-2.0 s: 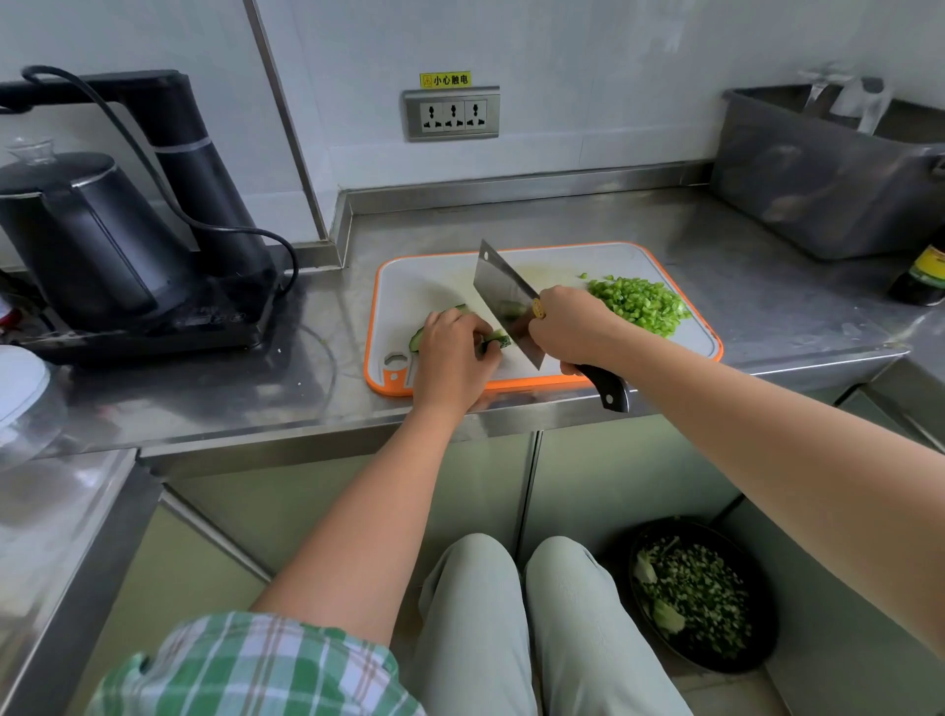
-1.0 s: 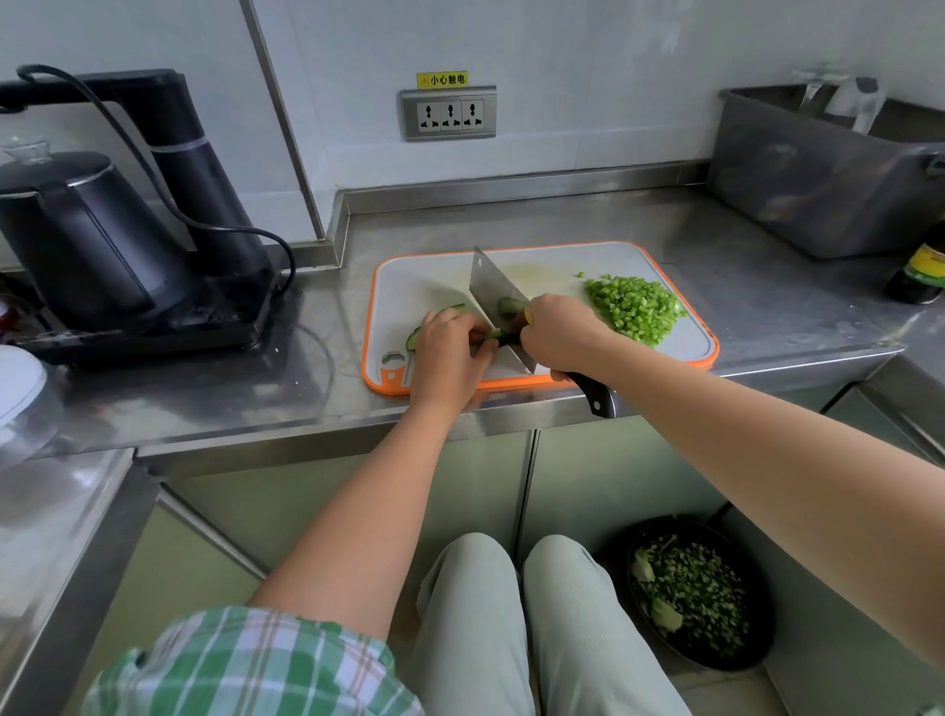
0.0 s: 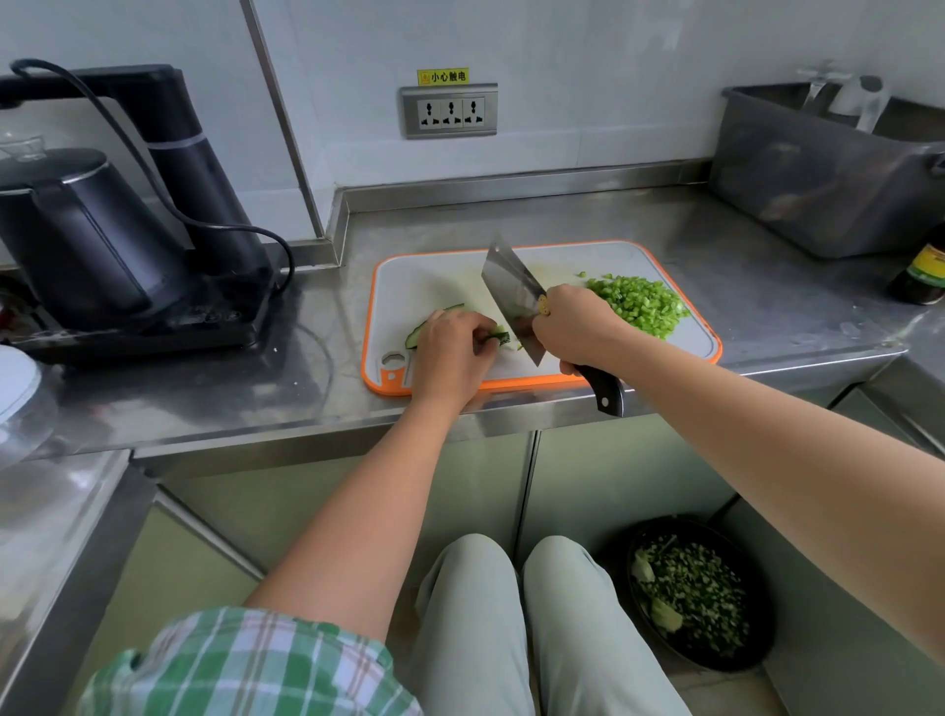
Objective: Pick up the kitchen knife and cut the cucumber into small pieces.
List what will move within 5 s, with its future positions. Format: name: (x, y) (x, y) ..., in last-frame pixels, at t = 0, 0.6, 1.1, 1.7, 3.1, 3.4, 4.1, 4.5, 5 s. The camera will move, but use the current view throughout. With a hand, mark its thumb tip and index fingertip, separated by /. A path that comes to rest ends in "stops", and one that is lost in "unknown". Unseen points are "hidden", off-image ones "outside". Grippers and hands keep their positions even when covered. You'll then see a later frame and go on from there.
cleaver with black handle: (524, 306) (522, 305) (515, 310) (516, 308) (522, 303) (512, 310) (512, 306) (504, 313) (511, 311)
right hand: (557, 319)/(554, 326) (553, 323)/(548, 330) (549, 329)/(542, 335) (551, 325)/(546, 328) (555, 318)/(551, 328) (549, 327)/(546, 329) (548, 317)/(545, 324) (536, 332)/(533, 339) (549, 329)/(543, 336)

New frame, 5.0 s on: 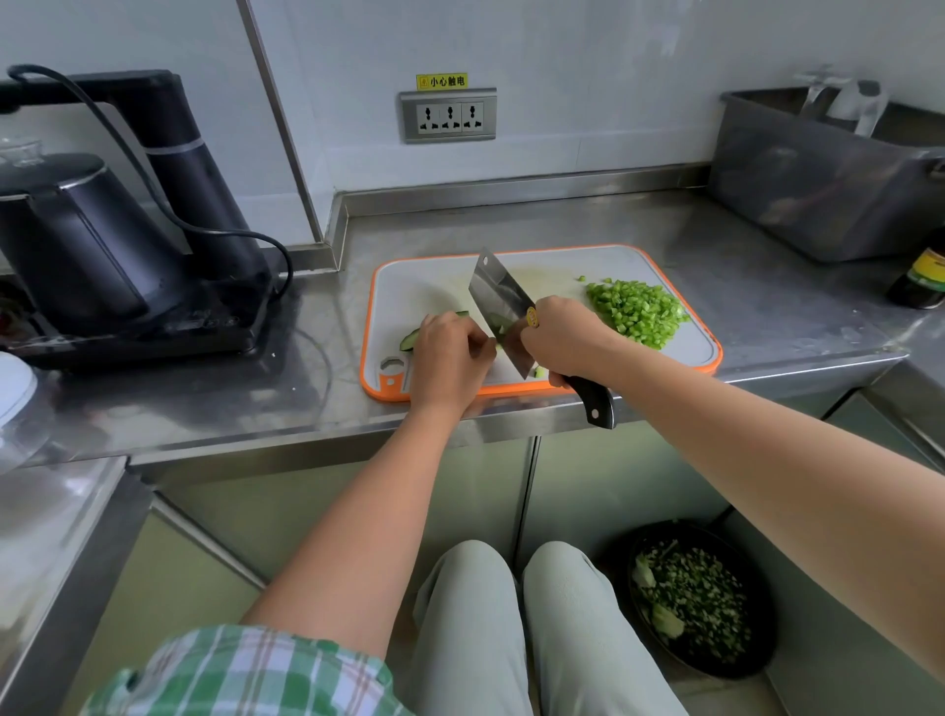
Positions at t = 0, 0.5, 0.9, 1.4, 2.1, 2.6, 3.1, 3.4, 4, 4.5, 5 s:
cleaver with black handle: (511, 316) (503, 319) (550, 290) (592, 268) (603, 262) (605, 264) (602, 265) (596, 268) (551, 304) (553, 310) (534, 334)
long cucumber strips: hidden hidden hidden (541, 314) (547, 319) (547, 310) (532, 292) (523, 284) (460, 277) (481, 312) (472, 313)
small heap of diced cucumber: hidden hidden (529, 336) (529, 336) (529, 336) (529, 336) (529, 336) (529, 336) (526, 329) (541, 327) (591, 313)
left hand: (482, 340)/(481, 352) (486, 340)/(483, 351) (494, 338)/(502, 319) (507, 306)/(538, 295) (534, 320)/(557, 316) (547, 307)/(545, 313) (535, 296)/(535, 286) (543, 285)/(517, 294) (464, 272)/(455, 284) (496, 312)/(484, 323) (479, 309)/(464, 328)
right hand: (549, 334)/(543, 341) (538, 340)/(533, 345) (576, 313)/(572, 319) (613, 294)/(607, 300) (620, 290)/(619, 298) (621, 293)/(620, 299) (617, 293)/(616, 299) (611, 294)/(606, 301) (569, 322)/(556, 329) (579, 327)/(586, 338) (551, 347)/(563, 361)

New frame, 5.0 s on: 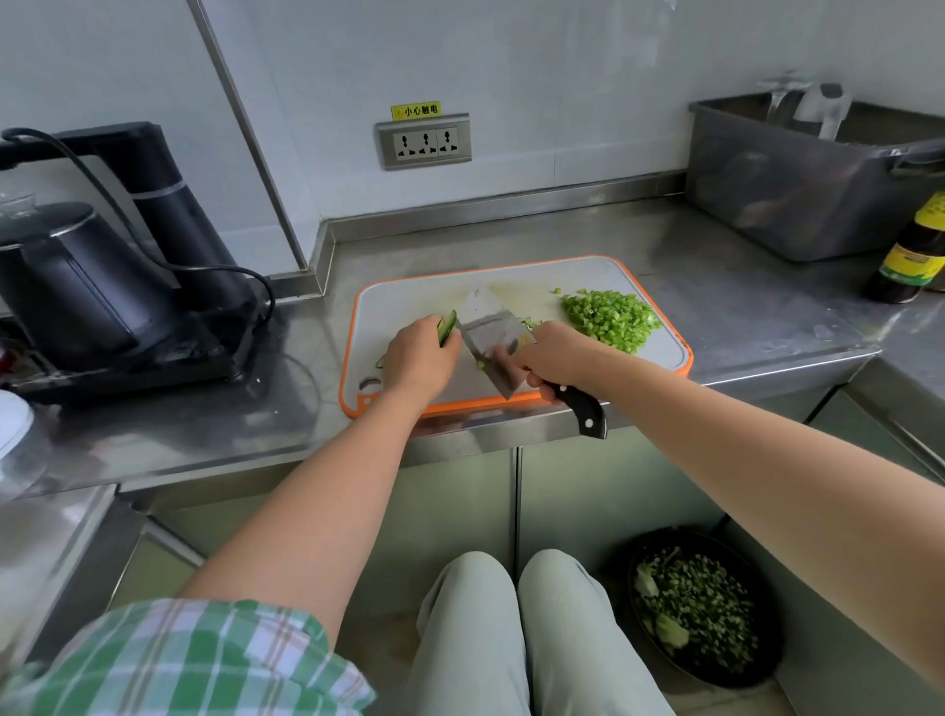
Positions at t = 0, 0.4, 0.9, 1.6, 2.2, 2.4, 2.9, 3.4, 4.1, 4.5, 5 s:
cleaver with black handle: (502, 348) (506, 352) (514, 348) (545, 310) (577, 300) (568, 297) (495, 311) (486, 313) (490, 314) (474, 311) (496, 291)
long cucumber strips: (443, 331) (445, 340) (448, 346) (468, 351) (459, 355) stops
left hand: (453, 326)/(438, 345) (456, 332)/(442, 349) (465, 346)/(445, 356) (484, 343)/(484, 310) (550, 324)/(547, 320) (532, 286)/(534, 320) (476, 309)/(490, 322) (462, 302)/(478, 313) (467, 299)/(486, 322) (454, 299)/(474, 321) (469, 271)/(479, 309)
right hand: (520, 360)/(530, 373) (530, 362)/(536, 375) (540, 359)/(542, 369) (566, 324)/(562, 334) (592, 320)/(589, 323) (582, 309)/(579, 328) (547, 301)/(526, 299) (524, 305)/(541, 287) (521, 292)/(527, 295) (513, 294)/(508, 285) (507, 307)/(516, 323)

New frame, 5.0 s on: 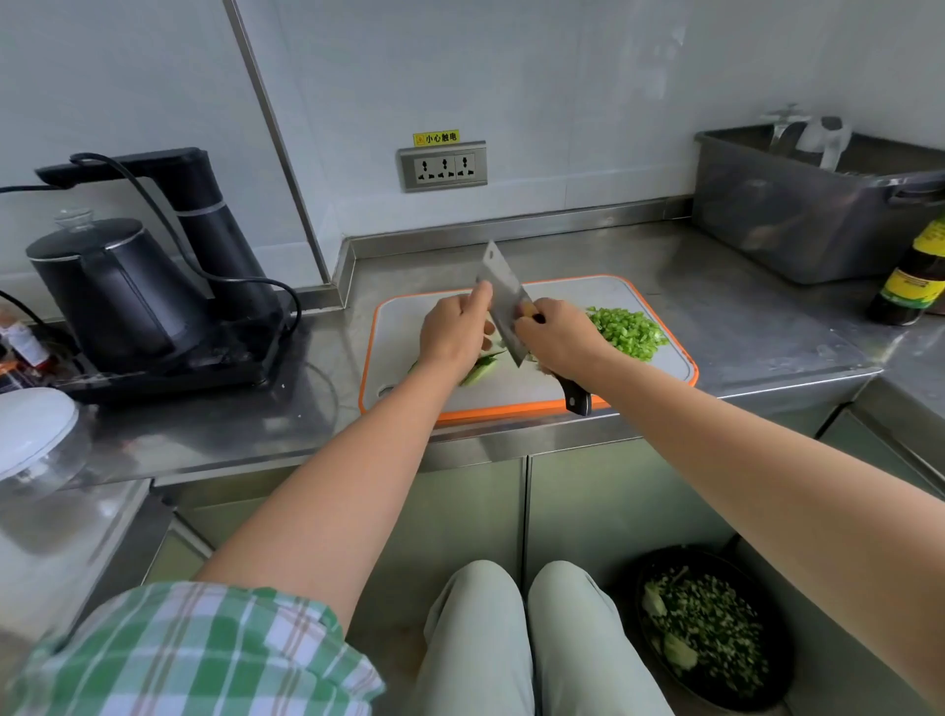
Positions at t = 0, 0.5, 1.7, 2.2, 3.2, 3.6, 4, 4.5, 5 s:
cleaver with black handle: (511, 306) (522, 344) (532, 339) (531, 318) (526, 339) (527, 329) (524, 330) (514, 334) (513, 335)
long cucumber strips: (477, 368) (481, 362) (497, 358) (495, 359) (493, 359) stops
left hand: (486, 286)/(493, 322) (482, 360)/(480, 349) (501, 362)/(497, 349) (501, 360)/(502, 347) (502, 360)/(504, 348) (500, 366)/(494, 349) (499, 366)/(497, 353) (498, 364)/(499, 352) (495, 369)/(493, 358)
right hand: (521, 321)/(528, 335) (543, 357)/(549, 363) (552, 358)/(553, 362) (561, 336)/(560, 340) (555, 351)/(553, 356) (556, 343)/(552, 348) (552, 348)/(545, 351) (542, 350)/(536, 354) (542, 353)/(536, 358)

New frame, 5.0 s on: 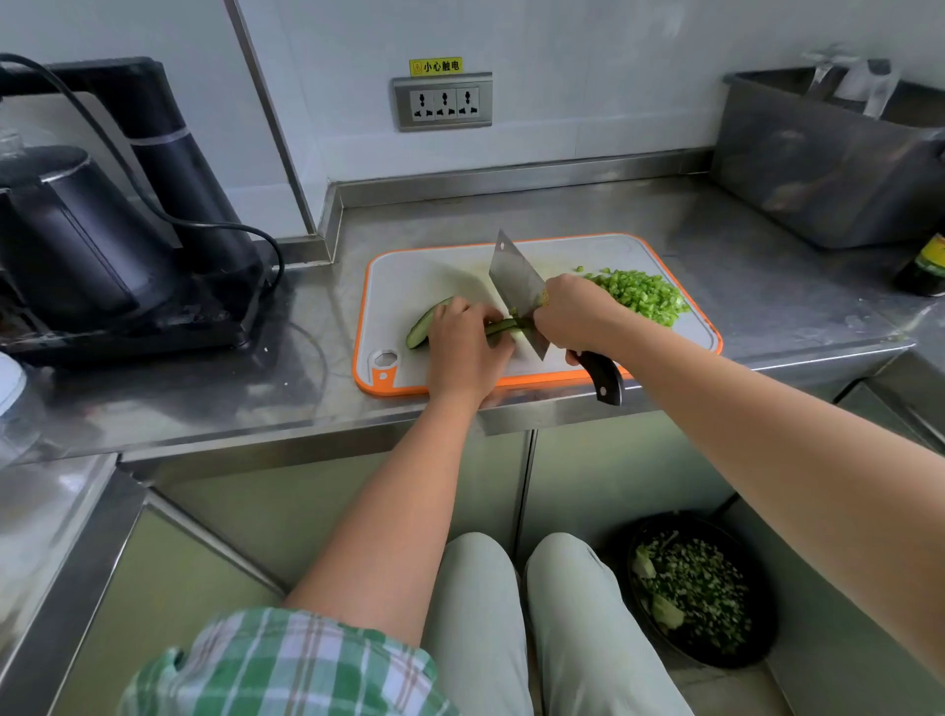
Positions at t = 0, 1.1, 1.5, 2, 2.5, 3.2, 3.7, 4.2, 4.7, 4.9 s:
cleaver with black handle: (526, 298) (526, 301) (522, 300) (522, 291) (511, 299) (519, 291) (512, 300) (510, 307) stops
left hand: (502, 335)/(500, 323) (498, 337)/(496, 324) (498, 336)/(497, 325) (484, 336)/(488, 320) (483, 335)/(489, 325) (484, 338)/(486, 327) (486, 339)/(486, 331) stops
right hand: (558, 319)/(550, 325) (554, 313)/(552, 318) (552, 318)/(547, 320) (550, 308)/(543, 315) (541, 317)/(537, 323) (545, 307)/(544, 311) (539, 321)/(534, 325) stops

